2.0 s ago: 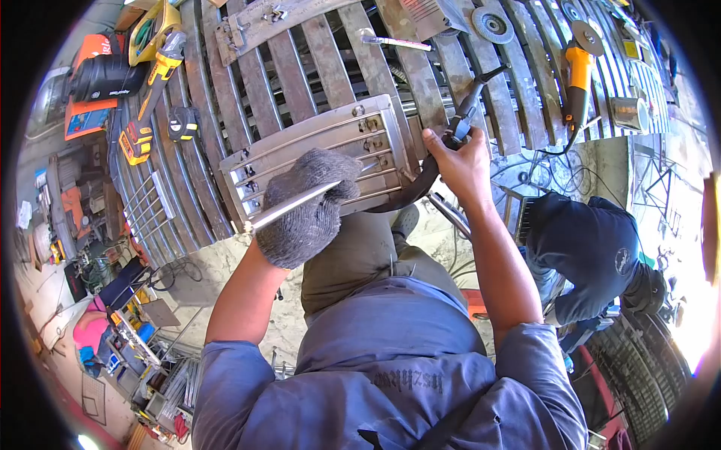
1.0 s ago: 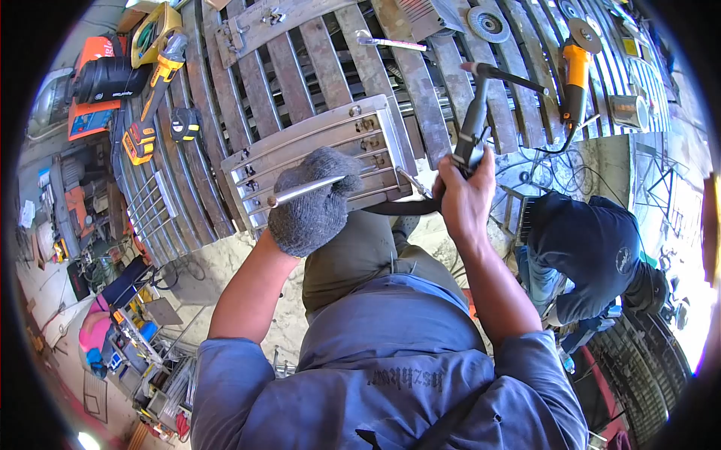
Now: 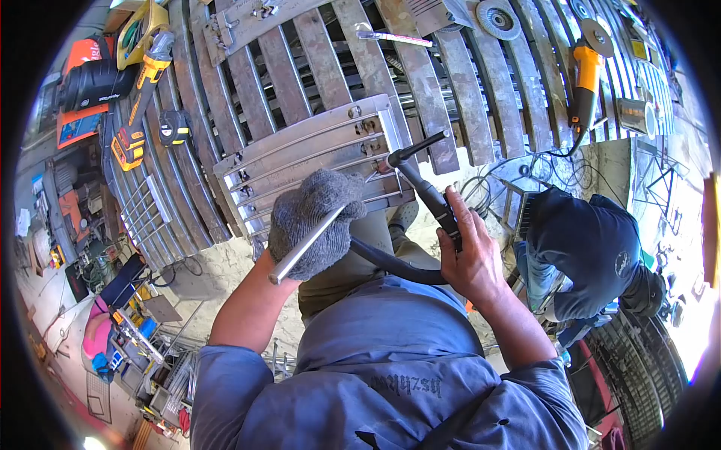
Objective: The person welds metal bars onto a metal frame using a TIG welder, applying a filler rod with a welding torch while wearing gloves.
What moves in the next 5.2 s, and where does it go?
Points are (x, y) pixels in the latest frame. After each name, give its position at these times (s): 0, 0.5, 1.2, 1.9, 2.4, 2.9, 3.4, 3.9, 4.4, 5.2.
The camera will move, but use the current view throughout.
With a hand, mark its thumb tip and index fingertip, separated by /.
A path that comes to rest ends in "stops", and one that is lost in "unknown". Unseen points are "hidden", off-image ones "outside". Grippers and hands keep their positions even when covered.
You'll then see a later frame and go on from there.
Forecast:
black TIG welding torch: (429, 196) (425, 194) (421, 196) (425, 196) (431, 195) (480, 203) (515, 210) (436, 254) (394, 190) (382, 190)
thin silver filler rod: (332, 216) (332, 219) (335, 217) (336, 218) (335, 223) (275, 228) (283, 252) (349, 321) (374, 277) (367, 276)
left hand: (352, 200)/(358, 195) (349, 205)/(360, 198) (354, 203)/(363, 199) (353, 204)/(363, 203) (351, 215)/(360, 209) (276, 219)/(285, 214) (294, 230)/(297, 224) (357, 311)/(354, 312) (373, 276)/(370, 268) (370, 277)/(361, 262)
right hand: (444, 235)/(452, 187) (445, 237)/(447, 188) (441, 244)/(439, 196) (436, 242)/(456, 194) (443, 241)/(462, 195) (478, 245)/(516, 208) (516, 259)/(553, 213) (476, 280)/(457, 242) (437, 218)/(390, 172) (423, 213)/(377, 180)

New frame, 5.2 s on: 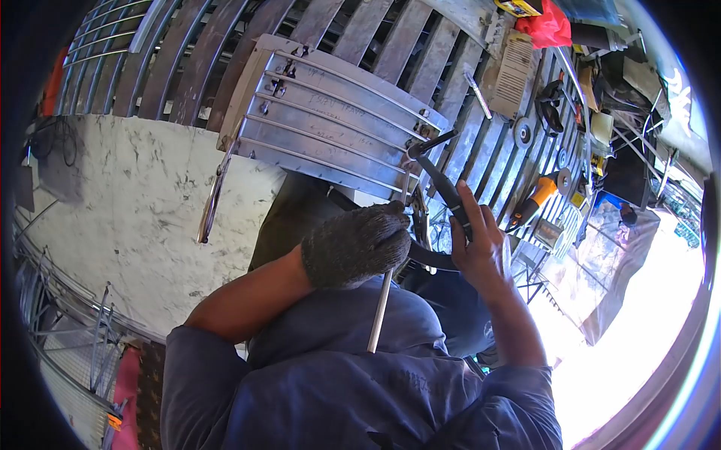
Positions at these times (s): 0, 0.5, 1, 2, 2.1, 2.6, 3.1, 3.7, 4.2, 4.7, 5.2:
black TIG welding torch: (445, 189) (441, 192) (439, 191) (472, 198) (490, 194) (496, 193) (485, 190) (484, 187) stops
thin silver filler rod: (393, 253) (391, 259) (390, 260) (383, 260) (377, 258) (376, 229) (402, 202) (371, 46) (368, 64) stops
small metal tab: hidden hidden hidden hidden hidden hidden hidden hidden hidden (496, 14) (429, 210)
left hand: (388, 256)/(403, 237) (388, 263)/(403, 241) (382, 249)/(398, 238) (384, 254)/(400, 236) (381, 252)/(399, 234) (399, 223)/(410, 215) (427, 194)/(443, 187) (383, 53)/(379, 51) outside (492, 18)/(496, 10) (422, 205)/(431, 210)
right hand: (458, 222)/(463, 182) (454, 227)/(457, 187) (451, 224)/(450, 190) (473, 229)/(507, 198) (485, 222)/(519, 202) (487, 211)/(517, 206) (472, 205)/(503, 199) (467, 203)/(507, 195) (481, 233)/(520, 227) (506, 234)/(527, 229) (433, 223)/(439, 211)

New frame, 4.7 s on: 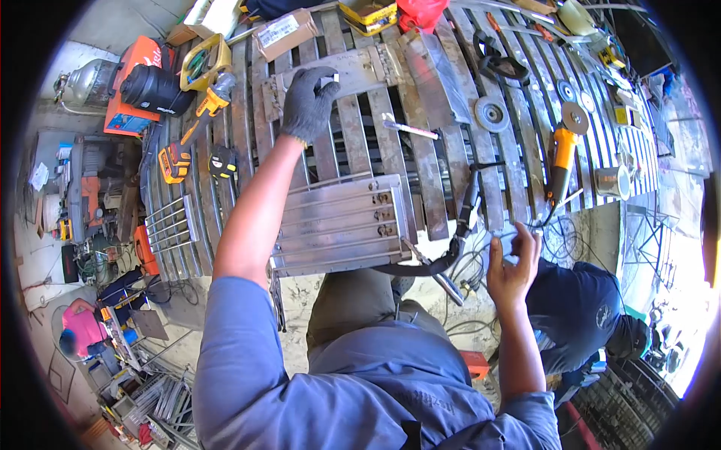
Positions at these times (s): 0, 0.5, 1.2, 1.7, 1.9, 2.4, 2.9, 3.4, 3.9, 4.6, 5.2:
black TIG welding torch: (469, 200) (469, 200) (469, 200) (469, 200) (469, 200) (469, 200) (469, 200) (469, 200) (469, 200) (478, 207) (481, 259)
thin silver filler rod: (311, 186) (311, 186) (311, 186) (311, 186) (311, 186) (311, 186) (311, 186) (311, 186) (311, 186) (294, 157) (294, 292)
small metal tab: (335, 78) (387, 267) hidden hidden hidden hidden hidden hidden hidden hidden hidden
left hand: (335, 84)/(332, 74) (375, 267)/(391, 265) (382, 274)/(382, 263) (389, 273)/(390, 252) (388, 271)/(387, 250) (388, 270)/(387, 244) (389, 270)/(388, 242) (389, 270)/(388, 242) (353, 241)/(353, 222) (294, 158)/(299, 149) (302, 286)/(302, 290)
right hand: (496, 241)/(518, 221) (395, 274)/(399, 262) (400, 257)/(397, 250) (400, 254)/(395, 243) (400, 253)/(395, 239) (418, 250)/(414, 238) (422, 260)/(420, 246) (452, 234)/(473, 211) (454, 230)/(486, 210) (465, 233)/(495, 219) (465, 292)/(500, 261)

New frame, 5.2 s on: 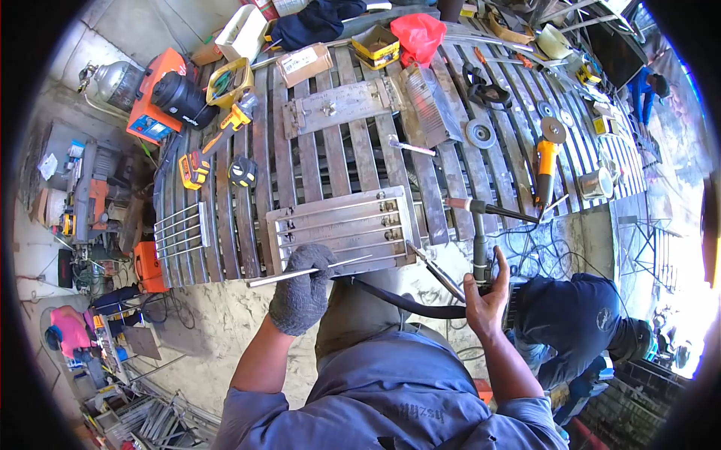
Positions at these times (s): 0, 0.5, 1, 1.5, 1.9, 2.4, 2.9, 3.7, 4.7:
black TIG welding torch: (480, 247) (459, 277) (440, 269) (439, 268) (435, 267) (427, 263) (425, 263) (426, 263) (442, 259)
thin silver filler rod: (313, 270) (359, 294) (377, 277) (379, 278) (380, 284) (376, 282) (376, 282) (374, 282) (381, 294)
left hand: (320, 265)/(322, 266) (366, 289)/(375, 283) (381, 271)/(386, 269) (383, 273)/(389, 268) (384, 274)/(392, 271) (385, 276)/(389, 269) (383, 275)/(390, 268) (381, 275)/(389, 269) (383, 290)/(389, 280)
right hand: (468, 279)/(497, 249) (457, 308)/(478, 272) (443, 298)/(456, 267) (443, 299)/(454, 269) (439, 299)/(448, 267) (432, 296)/(440, 263) (433, 298)/(438, 265) (434, 298)/(441, 265) (450, 293)/(463, 254)

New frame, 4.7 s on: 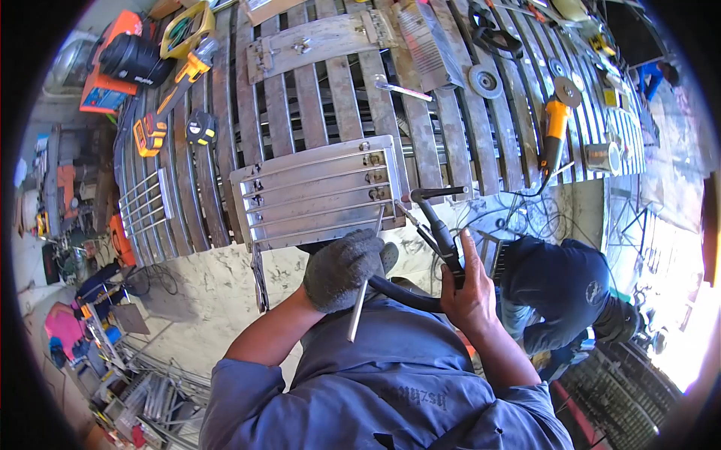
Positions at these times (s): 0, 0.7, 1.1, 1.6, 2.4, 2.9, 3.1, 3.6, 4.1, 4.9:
black TIG welding torch: (442, 234) (408, 229) (381, 228) (381, 227) (382, 229) (383, 231) (396, 229) (438, 202) (496, 146) (495, 149)
thin silver filler rod: (367, 273) (375, 285) (380, 287) (381, 286) (381, 288) (378, 290) (376, 291) (376, 292) (364, 293) (376, 277)
left hand: (369, 268)/(377, 259) (376, 292)/(376, 274) (379, 296)/(377, 282) (382, 295)/(379, 284) (382, 295)/(379, 283) (380, 292)/(378, 283) (379, 290)/(375, 285) (377, 292)/(375, 282) (365, 299)/(367, 291) (378, 282)/(381, 274)
right hand: (447, 272)/(467, 230) (436, 263)/(428, 222) (418, 260)/(390, 224) (414, 257)/(386, 224) (414, 258)/(388, 226) (410, 261)/(392, 223) (424, 261)/(410, 221) (450, 238)/(467, 193) (490, 169)/(519, 144) (482, 169)/(513, 157)

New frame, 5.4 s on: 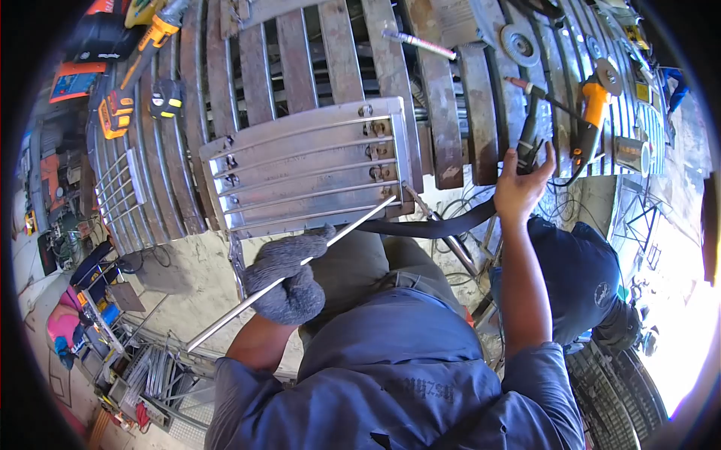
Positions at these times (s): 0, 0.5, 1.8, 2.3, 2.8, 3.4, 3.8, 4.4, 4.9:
black TIG welding torch: (530, 132) (530, 130) (529, 134) (512, 173) (476, 276) (432, 367) (514, 409) (559, 164) (532, 142)
thin silver filler rod: (297, 268) (339, 259) (295, 392) outside (193, 404) (159, 322) (153, 201) (161, 185) (161, 185)
left hand: (316, 268)/(308, 257) (328, 265)/(321, 257) (320, 358)/(318, 356) (272, 419)/(267, 420) (205, 374)/(198, 367) (174, 296)/(171, 287) (171, 175)/(175, 168) (220, 76)/(218, 70) outside
right hand: (512, 150)/(549, 143) (510, 152)/(545, 145) (511, 155)/(547, 144) (488, 204)/(539, 180) (449, 301)/(512, 279) (411, 377)/(460, 380) (479, 415)/(541, 428) (533, 190)/(579, 171) (508, 164)/(555, 150)

